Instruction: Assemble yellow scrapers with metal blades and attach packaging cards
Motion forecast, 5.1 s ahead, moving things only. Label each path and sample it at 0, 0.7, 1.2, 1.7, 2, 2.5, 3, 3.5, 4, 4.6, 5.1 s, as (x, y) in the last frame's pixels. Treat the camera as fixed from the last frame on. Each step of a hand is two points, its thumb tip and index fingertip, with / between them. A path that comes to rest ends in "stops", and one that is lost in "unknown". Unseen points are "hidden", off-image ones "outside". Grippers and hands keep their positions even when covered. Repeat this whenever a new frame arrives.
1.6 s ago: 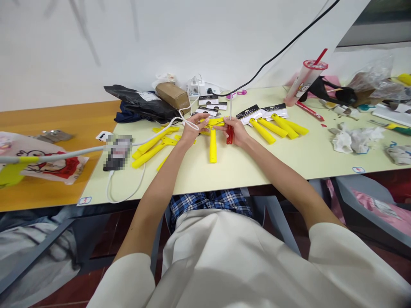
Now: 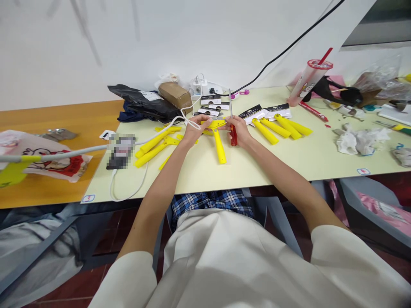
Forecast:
yellow scraper: (218, 140) (222, 136) (231, 137) (232, 140) stops
red-handled screwdriver: (233, 129) (229, 131) (220, 118) (214, 121) (212, 119) (215, 120) (217, 118) (218, 116) (215, 116) stops
metal blade: hidden hidden hidden (207, 127) (214, 121) (211, 125) hidden hidden hidden hidden (215, 120)
right hand: (223, 118)/(228, 120) (217, 118)/(222, 124) (217, 122)/(221, 130) (214, 132)/(217, 136) (215, 132)/(218, 136) (217, 131)/(217, 135) (219, 130)/(217, 133) (214, 125)/(218, 132) stops

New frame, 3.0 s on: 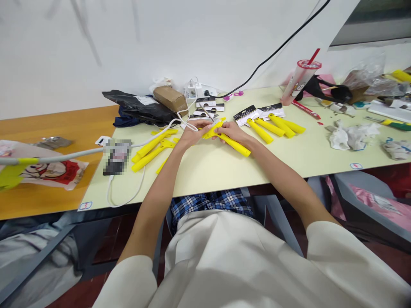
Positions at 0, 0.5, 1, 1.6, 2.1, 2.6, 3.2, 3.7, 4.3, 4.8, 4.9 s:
metal blade: hidden hidden hidden hidden (211, 122) (216, 118) (218, 118) (217, 119) (220, 117) (220, 117) hidden
left hand: (214, 126)/(213, 126) (214, 124)/(212, 121) (213, 120)/(211, 119) (214, 120)/(211, 118) (215, 123)/(212, 120) (212, 121)/(210, 117) (214, 123)/(213, 119) (216, 123)/(216, 121) stops
right hand: (214, 132)/(213, 134) (209, 127)/(214, 134) (207, 127)/(215, 135) (208, 125)/(215, 133) (208, 126)/(215, 133) (209, 126)/(215, 134) (208, 128)/(216, 135) (209, 127)/(217, 132) (212, 120)/(219, 132) (213, 119)/(218, 132) (220, 111)/(219, 133)

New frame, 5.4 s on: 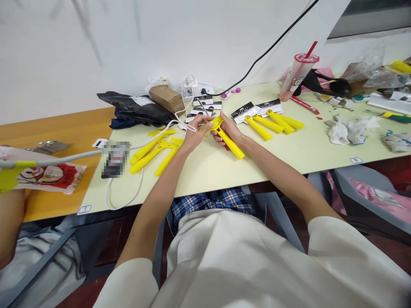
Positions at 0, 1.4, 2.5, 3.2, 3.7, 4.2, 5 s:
yellow scraper: (227, 139) (225, 140) (226, 139) (224, 134) (220, 131) (219, 135) (199, 127)
red-handled screwdriver: (210, 120) (213, 124) (215, 123) (219, 117) (223, 121) (228, 123) (224, 120)
metal blade: hidden (217, 115) (217, 116) (217, 109) (213, 106) (213, 112) (216, 125)
left hand: (215, 124)/(213, 120) (210, 116)/(207, 116) (207, 118)/(209, 121) (208, 114)/(204, 119) (205, 110)/(203, 114) (211, 114)/(207, 119) (184, 111)/(184, 117)
right hand: (221, 106)/(214, 128) (207, 123)/(214, 129) (210, 123)/(216, 133) (213, 116)/(215, 123) (212, 118)/(219, 122) (216, 112)/(222, 119) (227, 123)/(223, 119)

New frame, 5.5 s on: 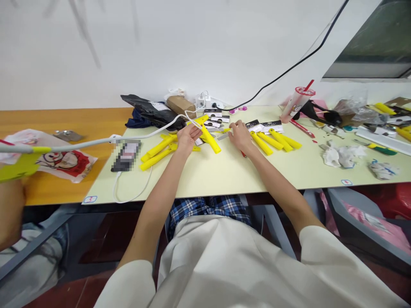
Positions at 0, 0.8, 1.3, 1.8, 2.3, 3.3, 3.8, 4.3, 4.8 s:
yellow scraper: (207, 135) (209, 137) (221, 149) (221, 148) (220, 148) (205, 132) (206, 134) (204, 133) (207, 142)
left hand: (195, 122)/(194, 124) (198, 124)/(197, 126) (214, 133)/(213, 133) (213, 132)/(212, 133) (214, 132)/(212, 133) (190, 121)/(189, 124) (193, 120)/(192, 125) (189, 122)/(189, 124) (198, 126)/(197, 127)
right hand: (230, 132)/(228, 127) (219, 123)/(219, 123) (220, 129)/(221, 129) (219, 131)/(221, 132) (219, 131)/(221, 130) (212, 136)/(209, 135) (212, 135)/(210, 136) (211, 133)/(210, 134) (222, 135)/(217, 135)

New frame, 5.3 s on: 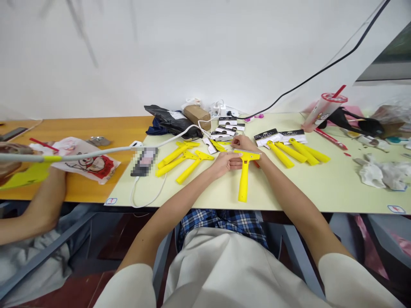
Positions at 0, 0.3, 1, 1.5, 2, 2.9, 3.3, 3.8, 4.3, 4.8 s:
yellow scraper: (245, 175) (245, 175) (242, 167) (241, 163) (243, 164) (240, 162) (241, 162) (238, 159) stops
left hand: (243, 155)/(244, 156) (244, 155)/(244, 156) (236, 149)/(235, 149) (235, 147)/(234, 147) (236, 150)/(235, 148) (233, 144)/(233, 146) (232, 143)/(232, 146) (231, 139)/(232, 141) (228, 140)/(225, 136) (245, 152)/(241, 141)
right hand: (233, 145)/(233, 146) (234, 145)/(235, 145) (238, 136)/(239, 139) (233, 145)/(234, 146) (232, 147)/(234, 145) (233, 141)/(235, 141) (232, 141)/(235, 142) (238, 136)/(239, 141) (239, 136)/(243, 141) (239, 134)/(243, 141)

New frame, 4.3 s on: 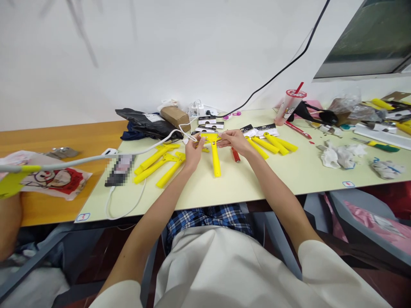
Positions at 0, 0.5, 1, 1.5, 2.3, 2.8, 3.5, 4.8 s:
yellow scraper: (215, 155) (214, 154) (214, 155) (207, 150) (207, 152) (200, 148) (192, 145) (202, 151)
left hand: (206, 138)/(203, 135) (222, 149)/(218, 138) (220, 151)/(219, 140) (212, 142)/(205, 134) (210, 149)/(206, 137) (202, 141)/(195, 136) (193, 137)/(186, 131) (209, 145)/(202, 138)
right hand: (215, 133)/(220, 138) (215, 132)/(220, 138) (215, 131)/(215, 138) (219, 130)/(214, 131) (223, 143)/(220, 143) (225, 143)/(221, 141) (218, 140)/(217, 142) (213, 136)/(215, 137)

